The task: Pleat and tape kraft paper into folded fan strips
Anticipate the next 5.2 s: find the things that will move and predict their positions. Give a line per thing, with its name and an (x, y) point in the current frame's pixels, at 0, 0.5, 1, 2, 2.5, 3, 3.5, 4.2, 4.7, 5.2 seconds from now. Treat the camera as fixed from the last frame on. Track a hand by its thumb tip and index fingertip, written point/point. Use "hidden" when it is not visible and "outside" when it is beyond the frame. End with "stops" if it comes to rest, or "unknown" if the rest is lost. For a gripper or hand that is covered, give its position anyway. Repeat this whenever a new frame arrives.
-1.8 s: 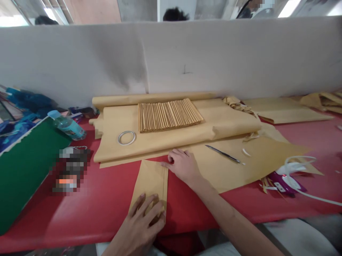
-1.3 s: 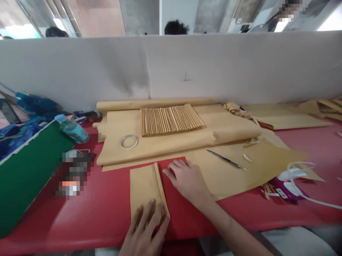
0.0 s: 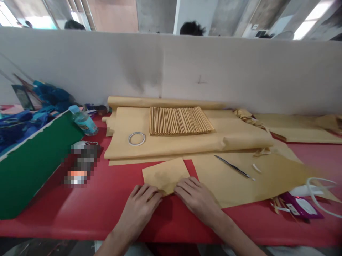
small pleated kraft paper sheet: (166, 178) (166, 177) (165, 177) (165, 178) (165, 177) (165, 196) (165, 195) (165, 196) (162, 198) (171, 211)
left hand: (158, 195)/(162, 196) (155, 193)/(165, 189) (159, 195)/(166, 192) (150, 200)/(164, 191) (147, 203)/(162, 191) (184, 219)/(181, 207) (182, 220)/(182, 197) (182, 225)/(184, 207) (175, 219)/(179, 199) (157, 182)/(160, 185)
right hand: (179, 191)/(174, 191) (177, 185)/(172, 188) (177, 185)/(173, 190) (182, 184)/(180, 186) (183, 183)/(182, 186) (175, 176)/(175, 172) (175, 173)/(175, 171) (177, 170)/(177, 171) (173, 179)/(170, 179) (172, 188)/(168, 186)

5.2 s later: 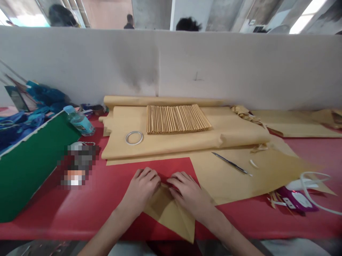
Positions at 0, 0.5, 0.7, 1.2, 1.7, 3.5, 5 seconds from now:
small pleated kraft paper sheet: (169, 209) (168, 162) (166, 177) (165, 175) (164, 174) (161, 183) (164, 182)
left hand: (155, 181)/(158, 183) (151, 183)/(159, 184) (153, 194)/(159, 193) (158, 190)/(161, 192) (157, 184)/(156, 190) (162, 205)/(169, 198) (165, 207)/(176, 185)
right hand: (170, 186)/(166, 184) (184, 182)/(173, 181) (178, 188)/(173, 191) (174, 186)/(174, 189) (173, 181)/(176, 181) (170, 177)/(176, 169) (175, 167)/(176, 163)

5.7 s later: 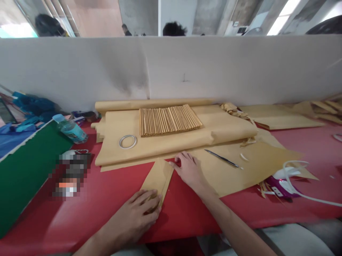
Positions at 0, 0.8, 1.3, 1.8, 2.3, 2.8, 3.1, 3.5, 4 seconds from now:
small pleated kraft paper sheet: (157, 186) (162, 197) (157, 176) (156, 176) (154, 175) (155, 175) (155, 175) (156, 177) (159, 190)
left hand: (152, 214)/(162, 209) (142, 203)/(149, 197) (148, 200)/(154, 190) (148, 192)/(156, 188) (148, 188)/(153, 191) (146, 189)/(162, 181) (147, 190)/(159, 180) (143, 189)/(161, 181) (161, 203)/(166, 191)
right hand: (171, 160)/(176, 163) (166, 181)/(161, 182) (167, 187)/(164, 190) (164, 182)/(161, 188) (161, 180)/(161, 182) (161, 177)/(162, 176) (161, 178)/(164, 177) (162, 179)/(165, 178) (166, 168)/(170, 165)

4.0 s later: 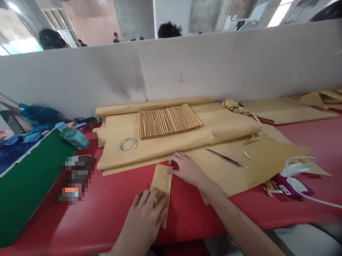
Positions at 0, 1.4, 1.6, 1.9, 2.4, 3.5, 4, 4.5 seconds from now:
small pleated kraft paper sheet: (160, 192) (164, 194) (163, 195) (162, 193) (168, 204) (159, 178) (160, 177) (172, 154)
left hand: (162, 206)/(167, 193) (171, 216)/(177, 200) (172, 224)/(177, 214) (178, 228)/(178, 206) (148, 187)/(159, 181) (150, 190)/(159, 187) (154, 189)/(157, 186) (166, 157)/(166, 161)
right hand: (166, 170)/(171, 166) (165, 163)/(171, 166) (165, 163)/(171, 166) (166, 166)/(170, 168) (168, 185)/(166, 188) (169, 181)/(165, 184) (167, 183)/(166, 184) (164, 150)/(166, 147)

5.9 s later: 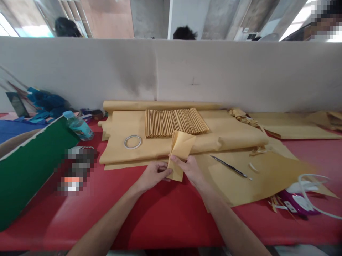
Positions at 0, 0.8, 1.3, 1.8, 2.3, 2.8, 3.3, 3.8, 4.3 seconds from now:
small pleated kraft paper sheet: (180, 156) (180, 156) (179, 155) (178, 155) (178, 159) (177, 161) (175, 165) (174, 166) (172, 172)
left hand: (176, 170)/(176, 173) (176, 174)/(174, 177) (173, 166)/(172, 171) (172, 164)/(172, 169) (170, 165)/(169, 172) (171, 165)/(170, 168) (172, 164)/(169, 168) (172, 164)/(173, 164) (171, 163)/(172, 163)

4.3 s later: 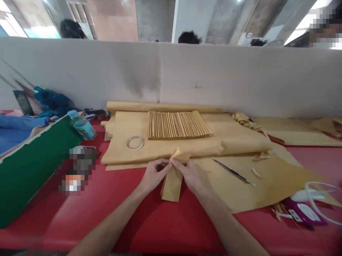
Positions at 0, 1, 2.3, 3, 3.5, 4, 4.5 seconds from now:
small pleated kraft paper sheet: (174, 174) (167, 184) (162, 190) (169, 183) (181, 172) (174, 157) (171, 153)
left hand: (174, 165)/(174, 166) (173, 166)/(173, 168) (171, 167)/(168, 173) (172, 169)/(167, 176) (171, 174)/(172, 177) (167, 165)/(167, 165) (166, 162)/(168, 159)
right hand: (172, 160)/(171, 160) (172, 159)/(173, 159) (171, 160)/(172, 166) (180, 152)/(179, 158) (195, 147)/(193, 152) (176, 157)/(175, 158) (173, 162)/(172, 159)

